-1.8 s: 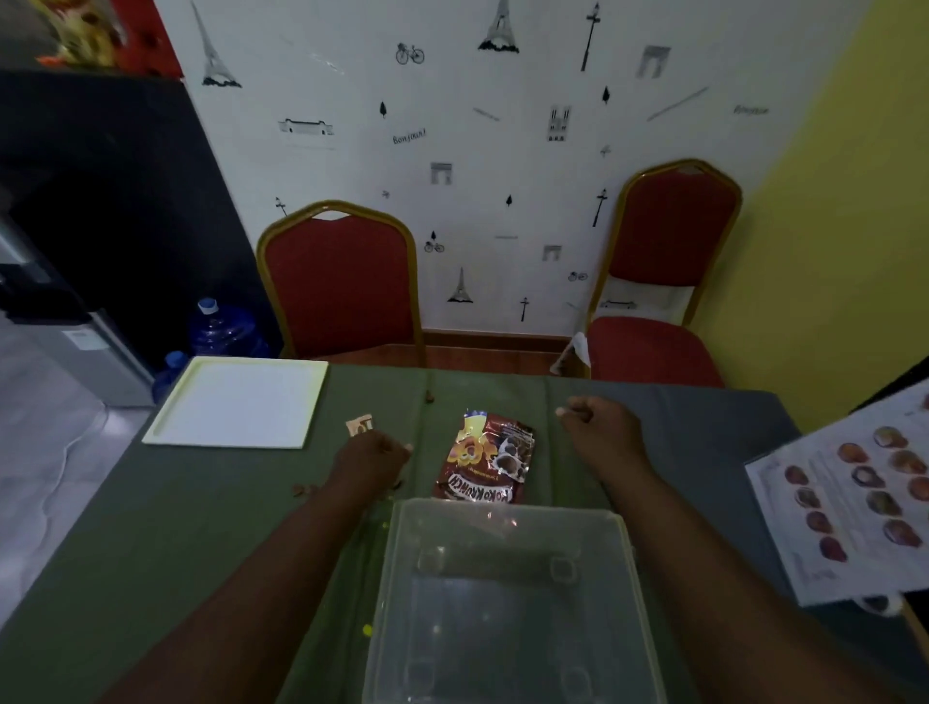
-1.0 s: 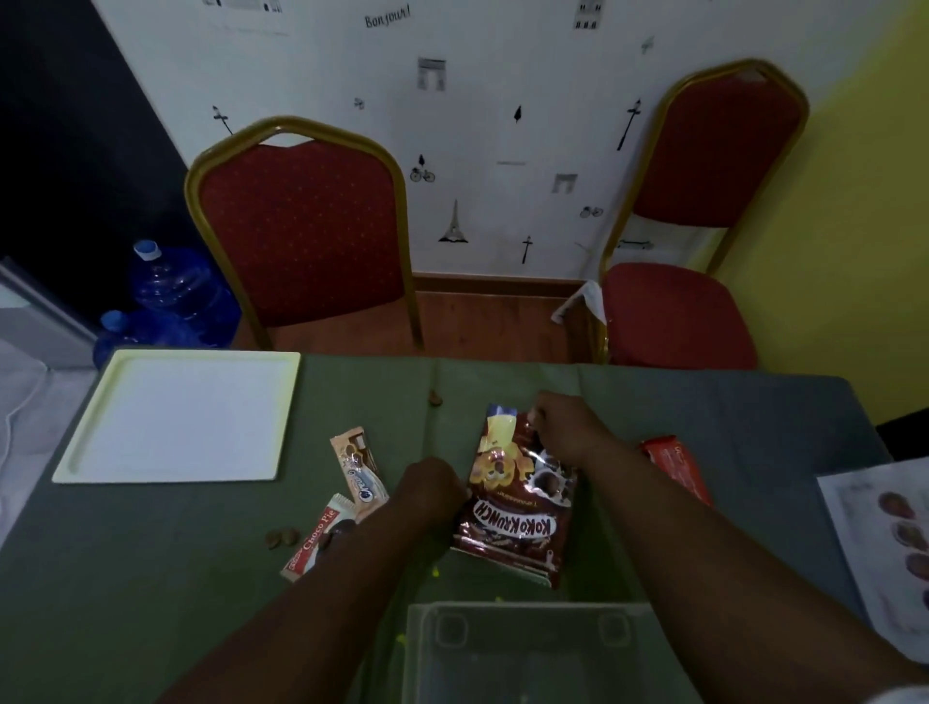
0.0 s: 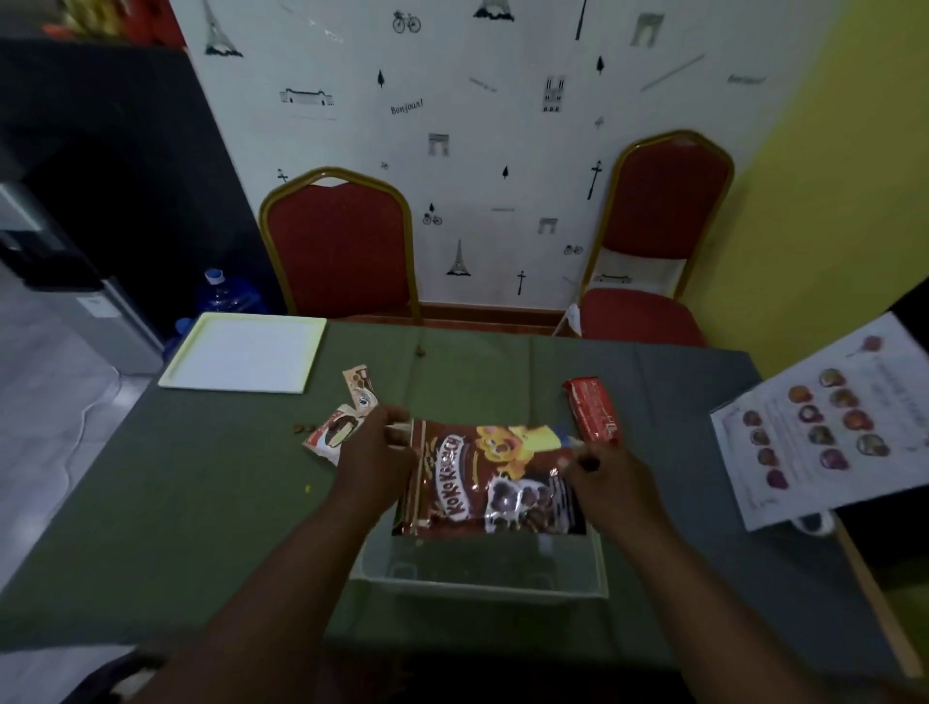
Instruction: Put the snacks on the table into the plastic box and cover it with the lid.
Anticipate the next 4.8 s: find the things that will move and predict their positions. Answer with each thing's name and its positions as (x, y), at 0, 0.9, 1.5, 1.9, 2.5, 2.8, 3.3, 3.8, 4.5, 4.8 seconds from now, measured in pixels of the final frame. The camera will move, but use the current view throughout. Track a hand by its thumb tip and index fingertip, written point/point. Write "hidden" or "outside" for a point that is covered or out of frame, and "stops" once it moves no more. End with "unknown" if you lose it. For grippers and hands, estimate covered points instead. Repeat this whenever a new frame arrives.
brown Koko Krunch cereal bag: (491, 479) (473, 525) (477, 518) stops
red snack packet: (592, 411) (592, 411) (592, 411) (600, 427) (606, 415) (585, 348) (486, 476) (445, 520) (429, 529) (429, 529)
small purple candy packet: hidden (606, 474) (606, 474) (594, 472) (626, 464) (638, 421) (542, 477) (538, 497) (533, 520) (533, 520)
left hand: (408, 455)/(416, 426) (456, 504)/(458, 481) (559, 382)/(548, 370) (582, 411)/(608, 391) (589, 413)/(600, 383) (589, 368)/(580, 319) (513, 476)/(475, 456) (453, 498)/(441, 474) (458, 407)/(436, 398) (343, 386)/(324, 375)
right hand: (562, 456)/(559, 464) (494, 514)/(503, 522) (621, 402)/(617, 406) (608, 449)/(618, 469) (642, 461)/(634, 462) (654, 413)/(648, 417) (549, 465)/(543, 472) (526, 502)/(524, 490) (487, 422)/(497, 428) (395, 367)/(408, 378)

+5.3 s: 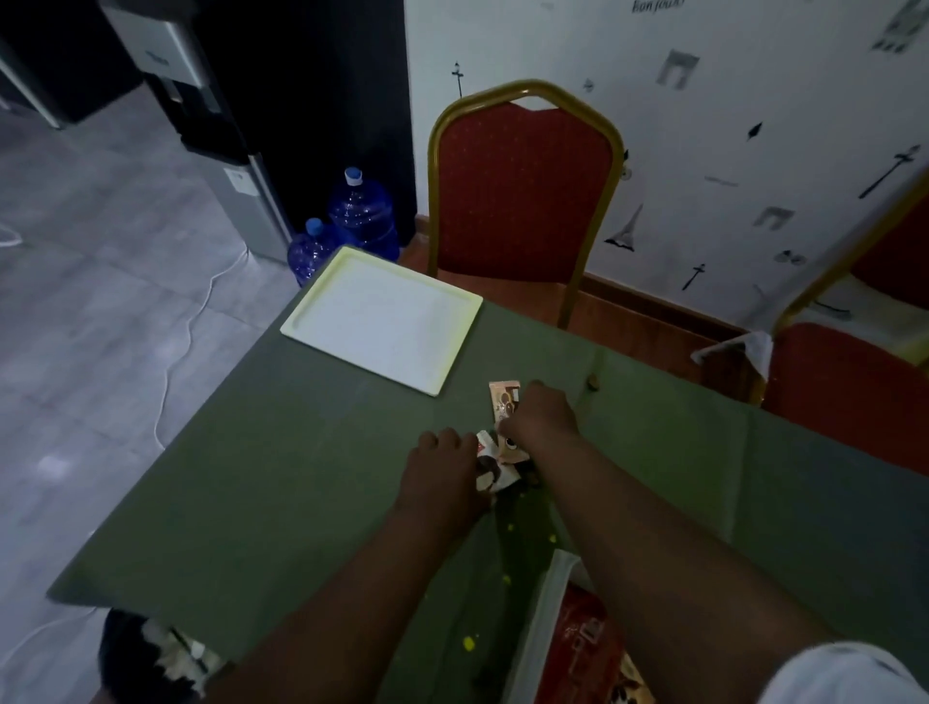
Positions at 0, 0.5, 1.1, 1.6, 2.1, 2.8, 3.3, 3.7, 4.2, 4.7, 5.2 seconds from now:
white and red snack packet: (492, 464) (485, 468) outside outside outside outside outside outside outside hidden hidden
beige snack bar: (507, 411) (544, 403) (783, 695) outside outside outside outside outside outside hidden hidden
clear plastic box: (581, 639) (581, 639) (581, 639) (581, 639) (581, 639) (581, 639) (581, 639) (581, 639) (581, 639) (581, 639) (626, 664)
white lid with yellow rim: (383, 319) (383, 319) (383, 319) (383, 319) (383, 319) (393, 327) (388, 336) (444, 328) (635, 527) (633, 628) (641, 624)
left hand: (490, 492)/(470, 452) (477, 474)/(466, 460) outside/(698, 685) outside outside/(708, 658) (361, 288)/(339, 279) (343, 291)/(324, 279) (371, 278)/(364, 276) (544, 576)/(545, 570) (547, 703)/(540, 659) (532, 678)/(527, 621)
right hand: (497, 425)/(527, 402) (548, 407)/(554, 413) outside/(804, 702) outside (751, 699)/(748, 679) (465, 314)/(467, 331) (457, 312)/(467, 325) (548, 325)/(563, 328) outside/(908, 694) outside outside

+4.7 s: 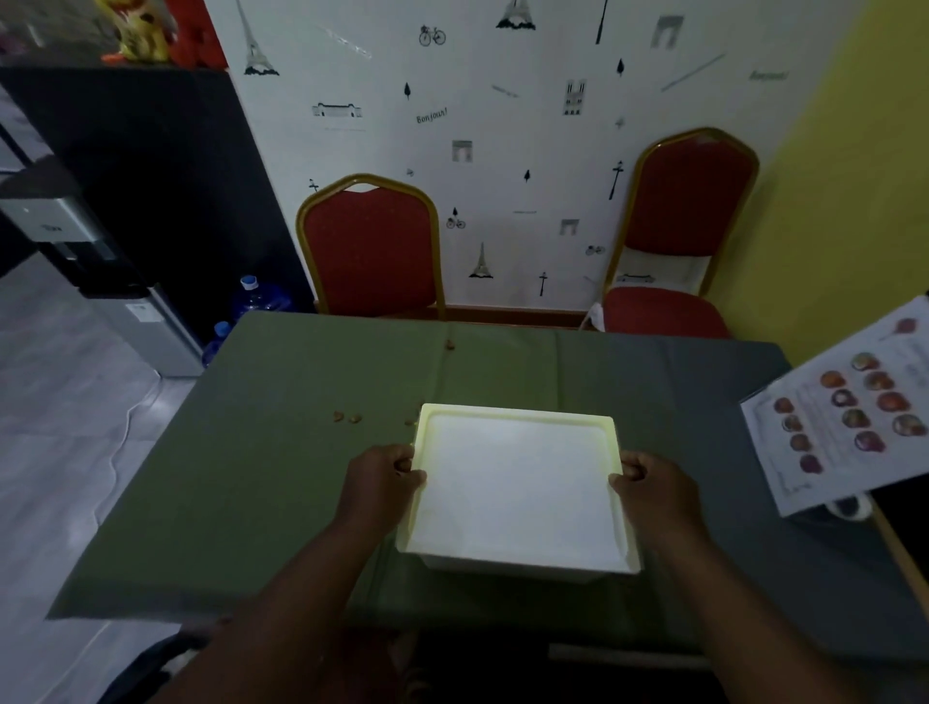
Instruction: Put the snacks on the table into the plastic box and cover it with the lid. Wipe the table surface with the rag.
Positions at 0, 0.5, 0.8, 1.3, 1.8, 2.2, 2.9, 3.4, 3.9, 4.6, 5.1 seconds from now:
clear plastic box: (518, 523) (523, 513) (452, 448) (306, 362) (295, 356) (292, 347) hidden hidden hidden hidden (279, 325)
white lid with yellow rim: (518, 486) (511, 472) (415, 387) (269, 293) (267, 293) (274, 290) hidden hidden hidden hidden (265, 289)
blue rag: hidden hidden hidden hidden hidden hidden outside outside outside (894, 602) (642, 479)
left hand: (422, 475)/(416, 461) (407, 460)/(402, 440) (310, 384)/(309, 377) (191, 277)/(188, 273) (197, 279)/(195, 276) (223, 255)/(204, 247) (695, 372)/(686, 355) outside outside (801, 559)/(807, 522) (592, 460)/(618, 439)
right hand: (617, 480)/(615, 461) (605, 455)/(615, 440) (499, 360)/(507, 346) (330, 288)/(344, 277) (319, 289)/(335, 279) (352, 272)/(369, 262) (838, 485)/(868, 475) outside outside (866, 659)/(925, 645) (640, 535)/(685, 503)

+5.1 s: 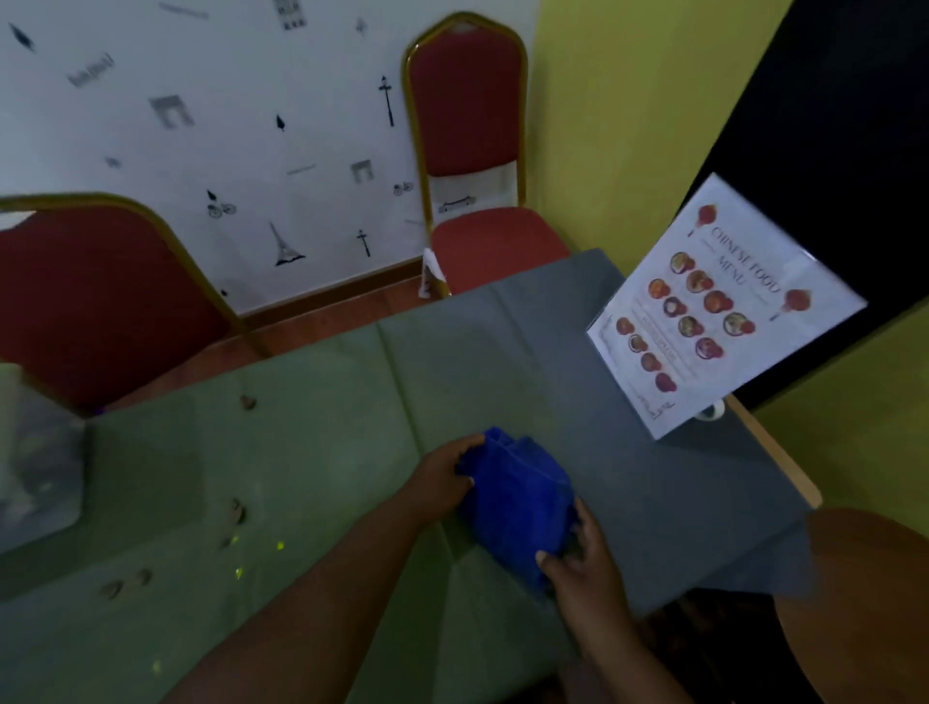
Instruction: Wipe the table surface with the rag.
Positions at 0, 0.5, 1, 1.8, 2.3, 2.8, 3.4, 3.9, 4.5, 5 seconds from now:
blue rag: (515, 505) (504, 505) (459, 471) (142, 431) (78, 493) (44, 601) (58, 548) outside outside outside
brown cereal crumbs: (128, 584) (128, 584) (128, 584) (128, 584) (128, 584) (73, 633) outside outside outside outside
left hand: (462, 484)/(481, 441) (461, 473)/(455, 439) (259, 512)/(251, 490) (11, 642)/(7, 626) outside outside outside outside outside outside
right hand: (537, 554)/(569, 493) (534, 524)/(566, 490) (479, 491)/(491, 474) (194, 415)/(224, 422) (165, 470)/(149, 460) (91, 611)/(132, 585) (151, 524)/(144, 515) (20, 656)/outside outside outside/(160, 703)

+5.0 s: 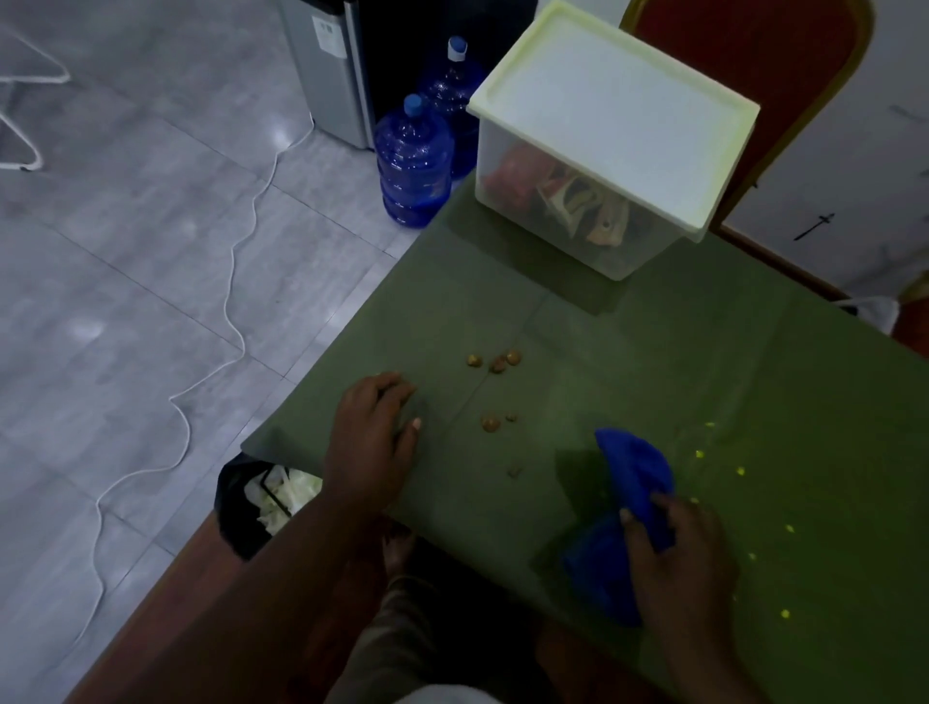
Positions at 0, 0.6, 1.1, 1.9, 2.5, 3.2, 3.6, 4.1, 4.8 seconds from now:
blue rag: (624, 515) (540, 385) (549, 349) (762, 614) (556, 439) (507, 394) (550, 334) (451, 391) (484, 389)
brown cereal crumbs: (496, 383) (493, 365) (486, 399) (486, 399) (486, 399) (467, 430) (473, 399) (461, 446) (460, 445)
left hand: (414, 421)/(406, 391) (408, 430)/(402, 399) (390, 420)/(382, 387) (439, 425)/(426, 388) (433, 431)/(422, 394) (415, 424)/(405, 390) (403, 414)/(391, 382) (388, 438)/(378, 403) (389, 453)/(375, 418)
right hand: (624, 510)/(645, 502) (539, 386)/(558, 384) (561, 352)/(563, 331) (789, 637)/(795, 600) (580, 456)/(583, 423) (525, 411)/(527, 382) (570, 334)/(568, 311) (469, 398)/(469, 386) (499, 396)/(491, 371)

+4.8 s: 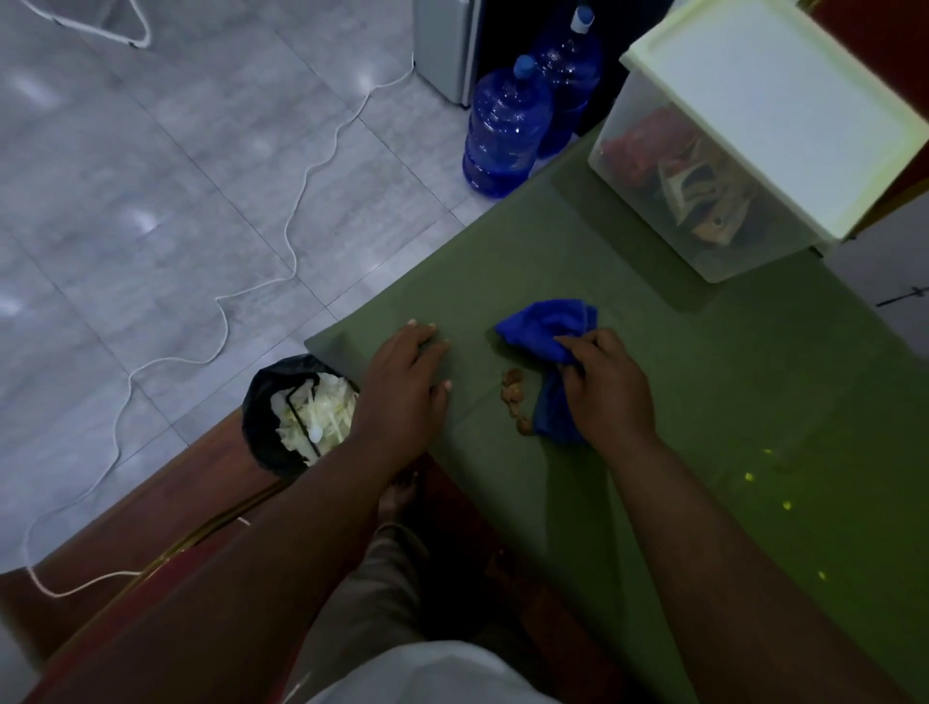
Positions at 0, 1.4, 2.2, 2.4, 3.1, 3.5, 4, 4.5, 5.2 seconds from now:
blue rag: (552, 351) hidden hidden hidden (542, 415) (544, 381) (519, 389) (466, 430) (399, 435)
black-lined trash bin: (305, 415) (293, 418) (295, 430) (272, 441) (292, 602) (350, 575) (402, 540) (400, 545) (390, 529)
brown cereal crumbs: (515, 399) (515, 399) (515, 399) (515, 399) (515, 399) (515, 399) (496, 410) (353, 524) (344, 505)
left hand: (446, 386)/(439, 350) (234, 446)/(217, 440) (235, 456)/(237, 451) (207, 476)/(196, 469) (178, 700)/outside (260, 659)/(246, 661) (319, 601)/(300, 611) (315, 609)/(291, 618) (304, 593)/(287, 598)
right hand: (565, 361)/(563, 336) (328, 391)/(336, 379) (339, 413)/(347, 398) (327, 424)/(340, 399) (373, 581)/(375, 532) (553, 355)/(572, 313) (528, 392)/(527, 351) (479, 416)/(476, 386) (440, 459)/(424, 430)

